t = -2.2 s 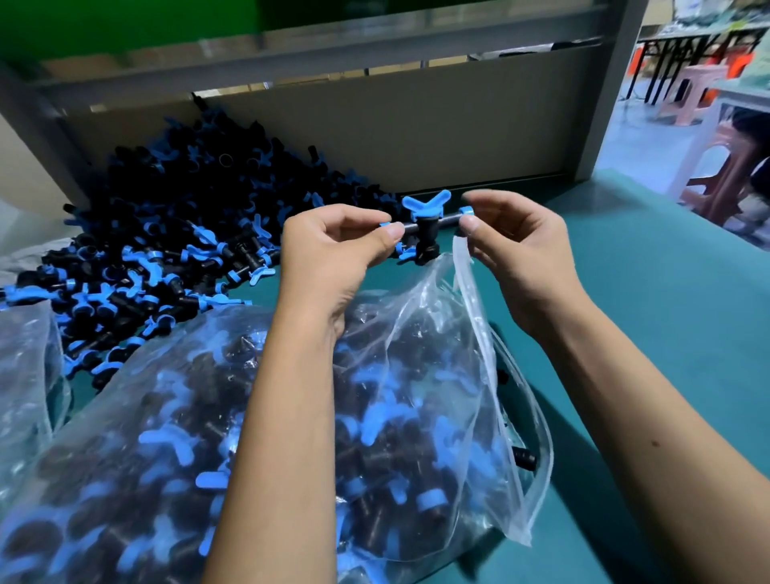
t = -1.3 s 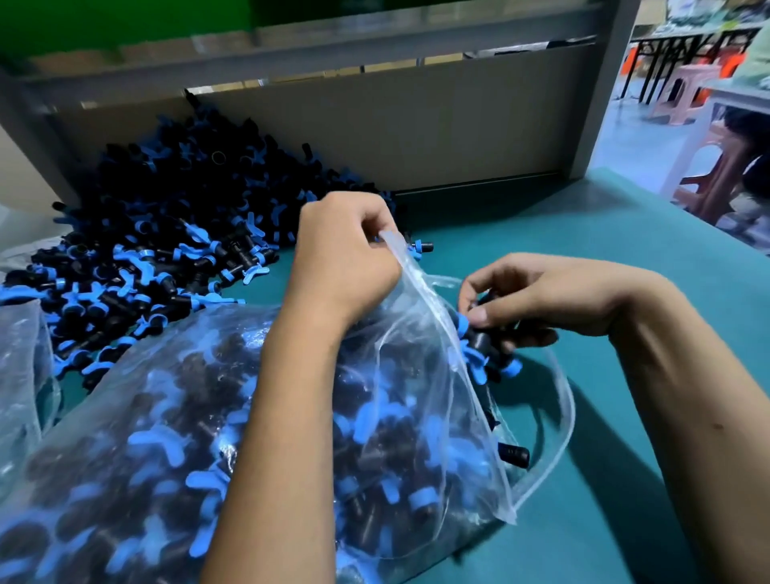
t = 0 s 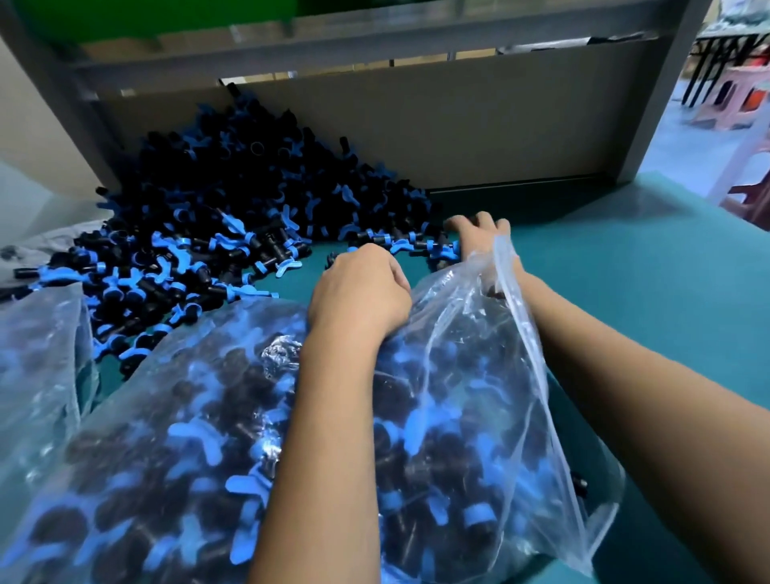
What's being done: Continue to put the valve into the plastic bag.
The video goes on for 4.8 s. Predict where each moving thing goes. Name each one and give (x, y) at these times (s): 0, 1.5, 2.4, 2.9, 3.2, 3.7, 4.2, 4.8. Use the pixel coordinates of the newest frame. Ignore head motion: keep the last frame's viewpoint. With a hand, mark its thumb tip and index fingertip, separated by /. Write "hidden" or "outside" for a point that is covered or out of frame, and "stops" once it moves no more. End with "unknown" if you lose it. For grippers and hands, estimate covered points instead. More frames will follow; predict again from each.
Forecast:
clear plastic zip bag of valves: (322, 443) (322, 443) (322, 443) (322, 443) (325, 450) (329, 453) (335, 454) (327, 447)
black valve with blue handle: (440, 252) (481, 235) (452, 213) (542, 214) (523, 312) (515, 354) hidden hidden
left hand: (381, 290)/(413, 297) (474, 235)/(440, 217) (460, 197)/(436, 207) (445, 280)/(528, 253) (457, 244)/(461, 243) (466, 185)/(461, 177) (483, 233)/(531, 213) (299, 269)/(334, 264)
right hand: (449, 265)/(449, 230) (492, 218)/(493, 227) (477, 231)/(493, 193) (558, 213)/(541, 217) (514, 279)/(525, 297) (435, 317)/(442, 327) (418, 328)/(426, 312) (435, 230)/(445, 240)

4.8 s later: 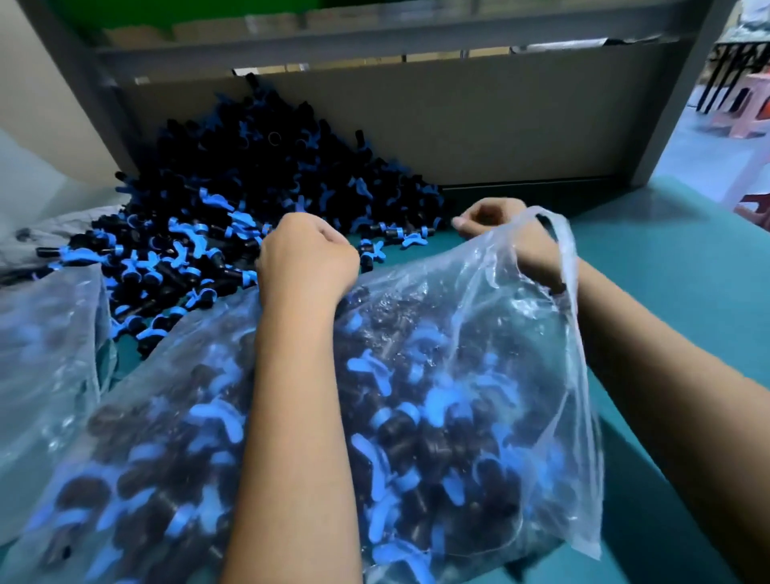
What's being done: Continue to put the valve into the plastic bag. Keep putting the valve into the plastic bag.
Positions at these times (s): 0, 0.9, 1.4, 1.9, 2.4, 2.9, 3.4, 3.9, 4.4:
black valve with blue handle: hidden (506, 229) (541, 208) (507, 203) (501, 202) (501, 177) (550, 215) hidden hidden
left hand: (318, 256)/(352, 252) (369, 225)/(391, 219) (507, 222)/(513, 200) (469, 213)/(463, 189) (470, 223)/(463, 207) (505, 173)/(487, 199) (446, 251)/(453, 251) (496, 217)/(521, 210) (425, 216)/(470, 197)
right hand: (451, 223)/(460, 234) (516, 224)/(516, 227) (552, 177)/(536, 204) (556, 178)/(552, 198) (540, 195)/(534, 190) (520, 204)/(518, 188) (583, 211)/(563, 217) (462, 318)/(458, 295) (514, 286)/(503, 276)

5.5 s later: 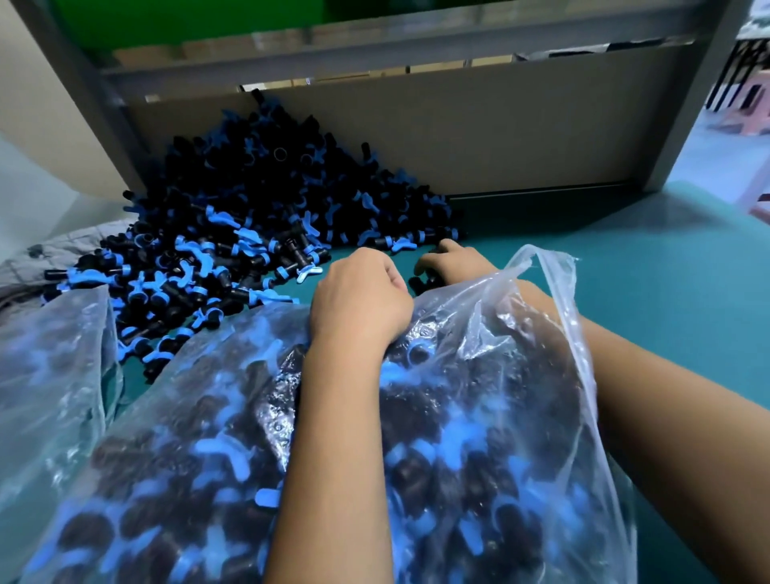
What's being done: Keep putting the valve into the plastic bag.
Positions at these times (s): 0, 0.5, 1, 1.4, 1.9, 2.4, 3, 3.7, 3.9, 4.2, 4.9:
clear plastic zip bag of valves: (349, 446) (349, 446) (349, 446) (349, 446) (349, 446) (349, 446) (349, 446) (349, 463) (351, 458) (354, 456) (346, 458)
black valve with blue handle: (425, 282) (471, 263) (536, 237) (530, 229) (494, 231) (496, 234) (520, 214) (559, 298) (566, 366) hidden hidden
left hand: (372, 296)/(405, 296) (383, 288)/(413, 289) (396, 260)/(427, 257) (514, 216)/(509, 198) (482, 252)/(465, 236) (477, 248)/(458, 236) (495, 176)/(476, 213) (450, 275)/(481, 273) (455, 244)/(465, 241) (481, 232)/(490, 231) (460, 254)/(469, 256)

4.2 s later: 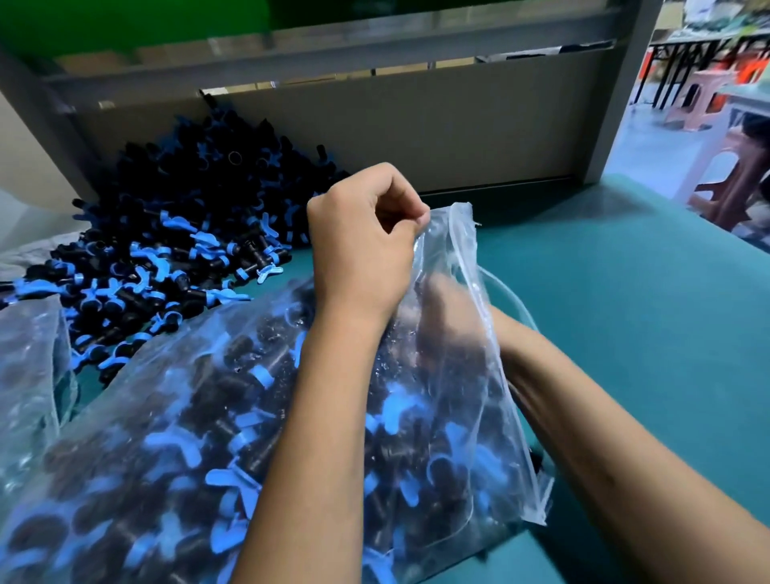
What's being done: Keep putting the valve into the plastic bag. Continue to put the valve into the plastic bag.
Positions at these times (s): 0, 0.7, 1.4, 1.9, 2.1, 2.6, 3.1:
black valve with blue handle: hidden hidden (392, 259) (497, 226) (507, 209) (461, 238) (451, 245)
left hand: (412, 223)/(418, 221) (397, 244)/(404, 245) (309, 272)/(333, 275) (371, 220)/(384, 226) (428, 210)/(436, 220) (427, 236)/(425, 230) (436, 245)/(433, 237)
right hand: (400, 316)/(398, 338) (440, 242)/(452, 250) (392, 267)/(396, 263) (505, 231)/(498, 228) (515, 215)/(502, 214) (466, 246)/(474, 236) (471, 244)/(462, 243)

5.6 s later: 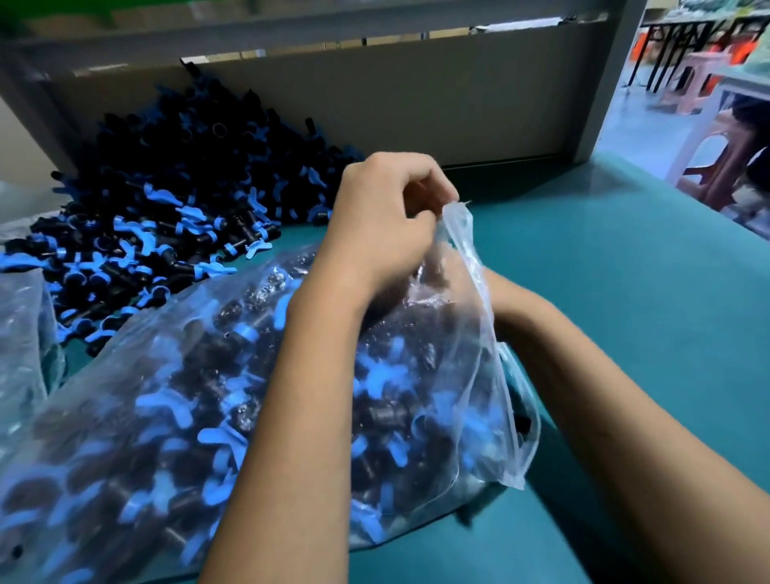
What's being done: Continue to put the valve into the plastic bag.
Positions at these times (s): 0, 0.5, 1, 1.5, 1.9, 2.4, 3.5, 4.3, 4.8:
black valve with blue handle: hidden hidden (344, 224) (395, 227) (491, 212) (439, 219) (418, 202) (496, 251) hidden
left hand: (418, 218)/(450, 208) (323, 210)/(324, 228) (328, 240)/(326, 241) (345, 197)/(361, 205) (417, 199)/(436, 187) (425, 222)/(416, 211) (423, 195)/(401, 207) (409, 260)/(442, 262) (461, 253)/(457, 242)
right hand: (408, 290)/(418, 277) (434, 238)/(429, 239) (348, 254)/(335, 210) (404, 252)/(402, 245) (503, 209)/(479, 206) (457, 200)/(451, 216) (443, 209)/(450, 185) (506, 246)/(498, 253) (407, 312)/(399, 304)

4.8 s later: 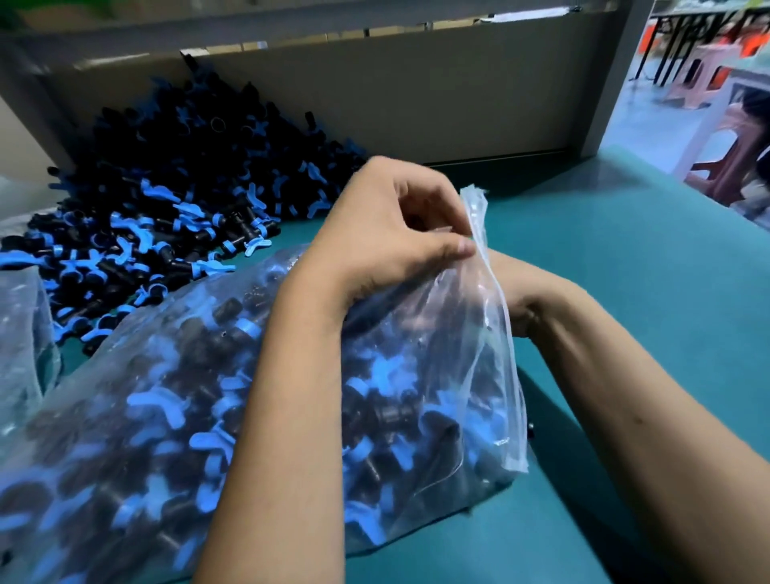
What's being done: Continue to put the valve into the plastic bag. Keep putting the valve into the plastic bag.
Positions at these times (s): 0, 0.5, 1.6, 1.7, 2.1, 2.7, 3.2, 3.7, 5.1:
black valve with blue handle: hidden hidden (219, 255) (224, 232) (348, 207) (430, 230) (421, 226) (428, 197) hidden
left hand: (464, 253)/(460, 241) (360, 181)/(361, 203) (153, 287)/(178, 283) (160, 279)/(187, 272) (318, 187)/(316, 202) (426, 243)/(400, 218) (411, 239)/(388, 221) (421, 184)/(409, 192) (442, 204)/(470, 169)
right hand: (408, 313)/(399, 306) (401, 299)/(422, 323) (213, 279)/(206, 267) (210, 253)/(220, 239) (348, 210)/(362, 181) (429, 228)/(440, 233) (421, 233)/(443, 232) (421, 247)/(437, 193) (419, 285)/(405, 280)

